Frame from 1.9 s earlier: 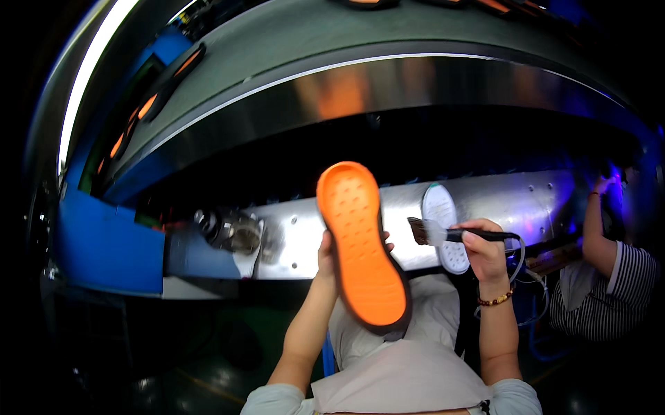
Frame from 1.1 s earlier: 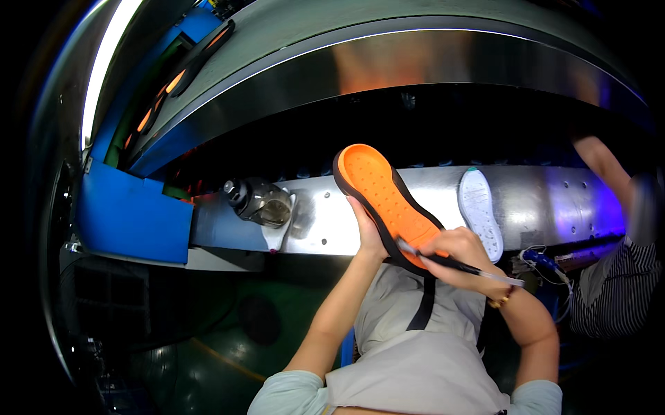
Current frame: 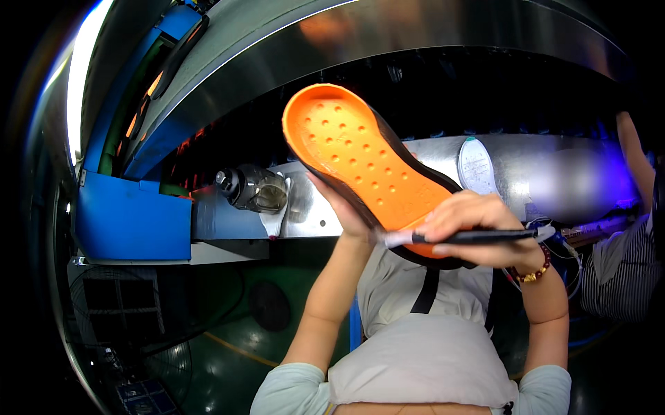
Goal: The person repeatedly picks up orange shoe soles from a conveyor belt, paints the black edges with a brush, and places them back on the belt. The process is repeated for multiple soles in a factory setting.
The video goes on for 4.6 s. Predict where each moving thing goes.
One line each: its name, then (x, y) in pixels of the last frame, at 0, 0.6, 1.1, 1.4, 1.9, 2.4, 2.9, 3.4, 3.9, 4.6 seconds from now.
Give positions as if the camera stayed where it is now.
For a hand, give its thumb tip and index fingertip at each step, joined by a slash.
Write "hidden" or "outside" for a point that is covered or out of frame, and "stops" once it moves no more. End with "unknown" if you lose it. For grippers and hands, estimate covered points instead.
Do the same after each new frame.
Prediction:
orange shoe sole with black edge: (374, 174) (356, 158) (352, 145) (360, 118) (357, 131) (385, 129) (413, 138) (432, 230) (420, 221) (413, 215)
black-handled brush with tube: (447, 238) (463, 246) (471, 219) (437, 231) (432, 247) (439, 229) (437, 290) (466, 267) (472, 232) (441, 154)
left hand: (307, 176)/(357, 136) (280, 157)/(329, 118) (267, 137)/(321, 97) (296, 211)/(334, 160) (291, 193)/(320, 152) (300, 214)/(340, 163) (330, 180)/(374, 161) (393, 204)/(415, 214) (357, 209)/(383, 209) (361, 181)/(426, 170)
right hand: (442, 249)/(436, 238) (464, 260)/(457, 249) (478, 234)/(474, 220) (449, 242)/(447, 227) (439, 262)/(437, 250) (443, 256)/(439, 240) (437, 294)/(427, 279) (463, 273)/(454, 268) (472, 247)/(465, 238) (435, 160)/(433, 149)

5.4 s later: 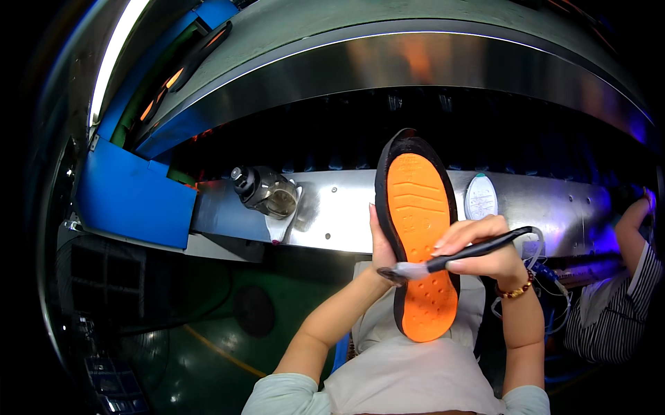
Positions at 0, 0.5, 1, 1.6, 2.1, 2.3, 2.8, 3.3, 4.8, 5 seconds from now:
orange shoe sole with black edge: (419, 237) (428, 244) (424, 243) (429, 263) (430, 264) (430, 265) (433, 266) (425, 268) (361, 201) (360, 198)
black-handled brush with tube: (447, 260) (464, 217) (454, 223) (457, 237) (458, 238) (459, 238) (462, 242) (451, 243) (459, 263) (466, 262)
left hand: (369, 205)/(427, 198) (379, 215)/(437, 209) (375, 210)/(434, 204) (381, 227)/(415, 216) (388, 222)/(412, 213) (392, 229)/(412, 212) (393, 229)/(414, 214) (358, 235)/(419, 217) (287, 198)/(319, 158) (275, 195)/(310, 150)
right hand: (456, 254)/(452, 241) (470, 222)/(470, 209) (457, 230)/(457, 217) (462, 241)/(461, 230) (466, 241)/(464, 230) (467, 241)/(465, 231) (470, 244)/(467, 232) (455, 252)/(453, 239) (459, 287)/(458, 273) (467, 283)/(465, 267)

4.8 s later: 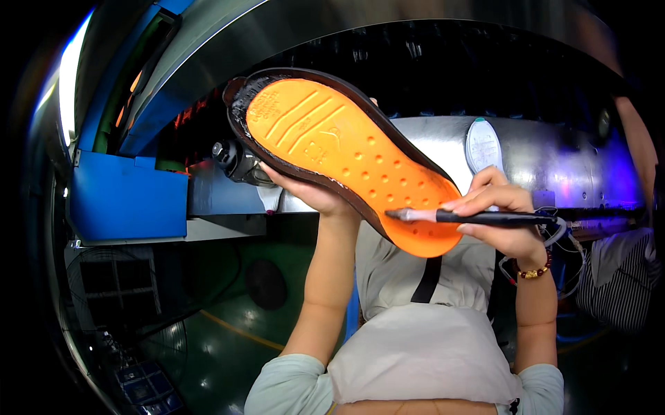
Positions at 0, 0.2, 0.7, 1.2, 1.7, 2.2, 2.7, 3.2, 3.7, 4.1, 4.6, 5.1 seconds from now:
orange shoe sole with black edge: (343, 158) (340, 154) (372, 110) (438, 162) (439, 212) (427, 207) (413, 209) (416, 184) (363, 162) (164, 35) (167, 43) (167, 43)
black-handled brush with tube: (457, 217) (465, 215) (451, 214) (465, 260) (475, 247) (494, 211) (518, 220) (494, 137) (519, 165) (504, 168) (516, 179) (513, 171)
left hand: (264, 167)/(291, 119) (249, 165)/(279, 112) (304, 195)/(362, 134) (374, 175)/(418, 175) (415, 194)/(429, 210) (369, 194)/(395, 204) (334, 214)/(371, 211) (360, 194)/(393, 191) (289, 196)/(332, 185) (158, 63)/(174, 32) outside (235, 48)/(247, 32)
right hand: (460, 244)/(457, 229) (469, 239)/(465, 221) (457, 234)/(456, 213) (463, 271)/(455, 265) (479, 257)/(467, 253) (501, 231)/(493, 223) (517, 225)/(508, 217) (492, 145)/(487, 132) (533, 176)/(519, 164) (521, 169)/(513, 161) (518, 186)/(518, 172) (516, 176)/(512, 164)

